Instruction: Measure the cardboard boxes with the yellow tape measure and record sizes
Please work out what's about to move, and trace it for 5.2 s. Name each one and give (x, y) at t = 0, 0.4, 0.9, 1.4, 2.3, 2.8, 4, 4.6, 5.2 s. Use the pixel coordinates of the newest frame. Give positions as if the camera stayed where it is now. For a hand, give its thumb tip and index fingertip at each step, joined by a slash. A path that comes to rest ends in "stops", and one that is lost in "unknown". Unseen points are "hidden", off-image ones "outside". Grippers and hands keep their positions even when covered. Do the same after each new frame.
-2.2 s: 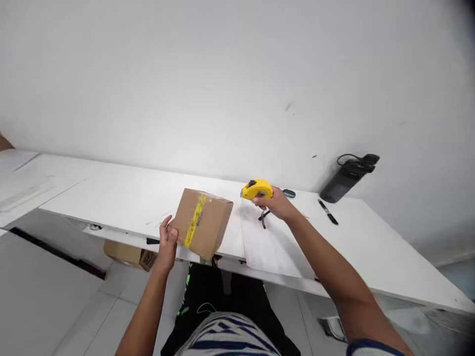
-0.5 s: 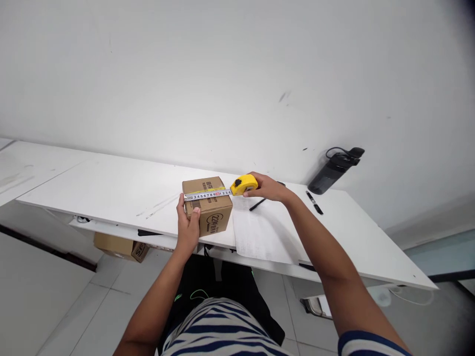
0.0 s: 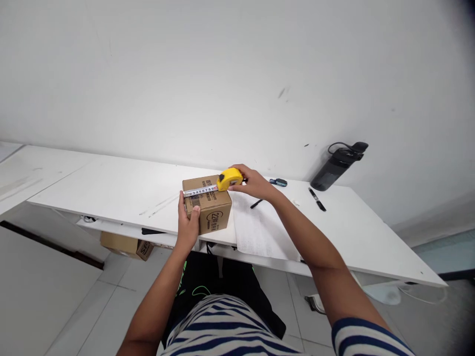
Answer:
cardboard box with yellow tape: (208, 204) (209, 206) (201, 190) stops
yellow tape measure: (230, 179) (188, 177) (237, 211) (245, 185) (246, 186) (246, 186) stops
thin black pen: (257, 203) (257, 203) (257, 203) (270, 183) (283, 197) (281, 195) (283, 194) stops
left hand: (197, 203)/(181, 190) (199, 193)/(174, 184) (241, 203)/(251, 207) (256, 186)/(246, 180) (254, 186)/(247, 184) (255, 186)/(248, 184) (259, 190)/(248, 181) stops
right hand: (229, 189)/(227, 173) (189, 191)/(191, 169) (240, 225)/(241, 206) (278, 189)/(275, 189) (272, 188)/(274, 193) (269, 190)/(270, 199) (272, 189)/(270, 198) stops

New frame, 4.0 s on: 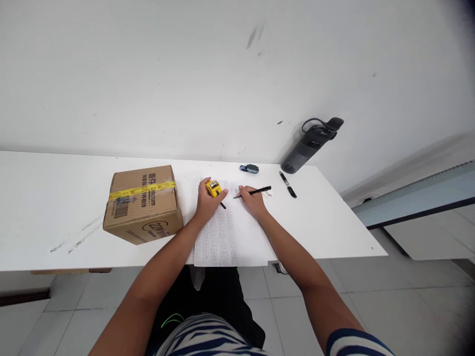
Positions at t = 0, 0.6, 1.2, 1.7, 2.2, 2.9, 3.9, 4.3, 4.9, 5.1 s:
cardboard box with yellow tape: (143, 204) (143, 204) (143, 204) (143, 204) (143, 204) (143, 204) (143, 204) (150, 214) (163, 216) (164, 221)
yellow tape measure: (214, 188) (215, 187) (214, 188) (215, 189) (219, 192) (185, 242) (191, 181) (183, 183) (132, 181) (121, 190)
thin black pen: (253, 192) (255, 191) (255, 191) (254, 191) (241, 189) hidden (222, 215) stops
left hand: (226, 191)/(211, 179) (226, 191)/(213, 180) (226, 191)/(213, 180) (227, 192)/(214, 180) (230, 196)/(218, 181) (200, 316)/(179, 193) (102, 207)/(97, 190) (111, 199)/(119, 188) (104, 187)/(117, 199) (109, 197)/(118, 193)
right hand: (240, 186)/(239, 197) (241, 187)/(240, 197) (242, 185)/(241, 196) (241, 186)/(241, 197) (241, 187)/(240, 178) (195, 249)/(196, 238) (195, 185)/(187, 170) (183, 192)/(178, 166) (134, 192)/(118, 162) (120, 200)/(106, 168)

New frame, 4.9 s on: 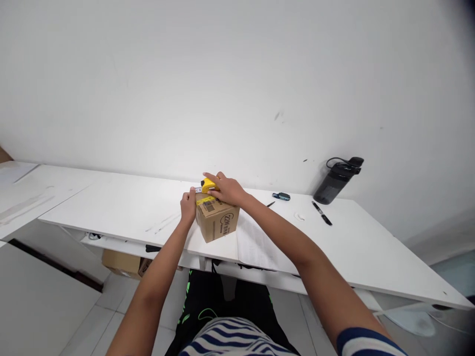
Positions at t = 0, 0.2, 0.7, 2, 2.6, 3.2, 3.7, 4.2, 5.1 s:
cardboard box with yellow tape: (217, 216) (218, 219) (218, 219) (216, 215) (214, 215) (195, 223) (198, 230) (196, 224) (202, 226)
yellow tape measure: (209, 185) (203, 189) (210, 186) (234, 214) (221, 196) (195, 186) (172, 211) (225, 207) (182, 207)
left hand: (193, 187)/(194, 197) (195, 193)/(195, 194) (195, 195)/(198, 192) (197, 196)/(198, 194) (196, 195)/(200, 192) (165, 223)/(166, 218) (176, 225)/(163, 213) (175, 223)/(170, 210) (177, 221)/(171, 210)
right hand: (209, 191)/(204, 174) (202, 194)/(198, 177) (209, 189)/(209, 178) (231, 214)/(230, 200) (220, 201)/(221, 186) (193, 184)/(192, 175) (174, 214)/(166, 201) (228, 211)/(218, 198) (184, 212)/(175, 198)

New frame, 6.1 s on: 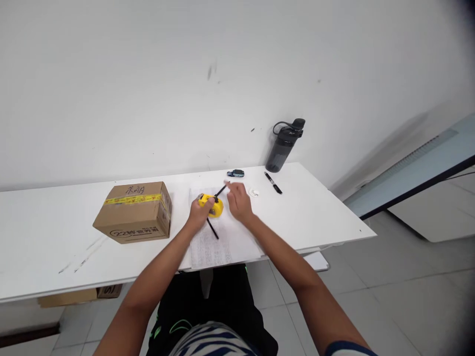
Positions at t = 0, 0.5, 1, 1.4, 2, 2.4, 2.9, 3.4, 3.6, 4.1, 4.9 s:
thin black pen: (221, 190) (220, 191) (236, 193) (235, 194) (235, 194) (236, 193) (238, 193) (237, 192) (238, 191) (241, 193) (214, 192)
left hand: (213, 199)/(209, 203) (203, 191)/(202, 200) (204, 192)/(202, 200) (204, 191)/(202, 200) (205, 192)/(204, 199) (205, 192)/(206, 197) (208, 193)/(208, 193) (209, 194)/(208, 195) (209, 194)/(208, 195) (210, 194)/(208, 195) (217, 206)/(214, 202)
right hand: (225, 196)/(220, 182) (231, 189)/(228, 191) (222, 188)/(221, 201) (220, 193)/(223, 204) (221, 193)/(223, 203) (223, 192)/(225, 202) (224, 192)/(225, 203) (224, 191)/(226, 203) (225, 191)/(227, 203) (226, 188)/(225, 196) (227, 191)/(225, 182)

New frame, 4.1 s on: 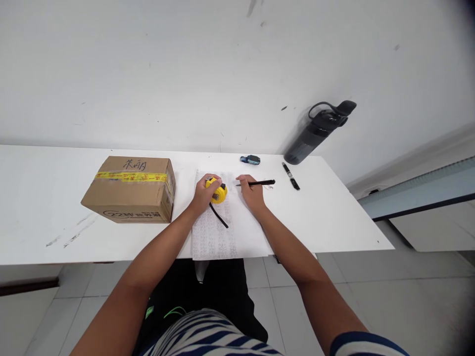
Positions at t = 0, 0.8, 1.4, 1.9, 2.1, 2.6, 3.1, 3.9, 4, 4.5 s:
cardboard box with yellow tape: (131, 189) (131, 189) (131, 189) (153, 207) (154, 205) (147, 198) (158, 199) (166, 198) (167, 198) (162, 207)
yellow tape measure: (217, 191) (219, 197) (72, 212) (83, 185) (108, 181) (163, 181) (98, 165) (162, 216) (177, 230) (112, 174)
thin black pen: (256, 183) (223, 177) (225, 183) stops
left hand: (221, 180)/(219, 181) (229, 196)/(226, 191) outside/(44, 184) (99, 203)/(89, 184) (99, 201)/(93, 183) (97, 196)/(94, 184) (104, 203)/(98, 196) (122, 189)/(126, 180) (122, 189)/(126, 180) (117, 190)/(120, 175)
right hand: (240, 176)/(236, 184) (238, 179)/(237, 168) (62, 246)/(85, 186) (77, 196)/(74, 171) (105, 195)/(99, 172) (159, 194)/(155, 170) (84, 171)/(95, 147) (156, 223)/(153, 200) (169, 234)/(167, 211) (109, 186)/(114, 158)

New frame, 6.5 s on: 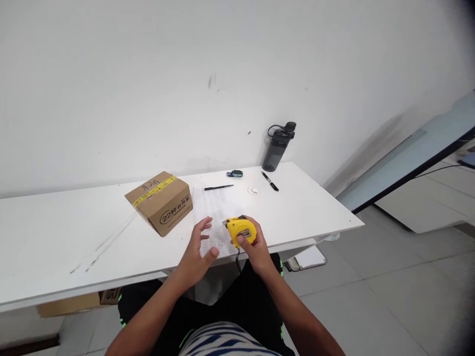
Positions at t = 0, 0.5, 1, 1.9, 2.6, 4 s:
yellow tape measure: (241, 231) (216, 214) (220, 222) stops
thin black pen: (219, 187) (216, 186) (239, 195) stops
left hand: (219, 251)/(214, 225) (217, 206)/(219, 205) (224, 220)/(223, 216) (225, 220)/(224, 217) stops
right hand: (236, 235)/(242, 218) (227, 186)/(228, 182) (225, 190)/(224, 200) (222, 195)/(226, 203) stops

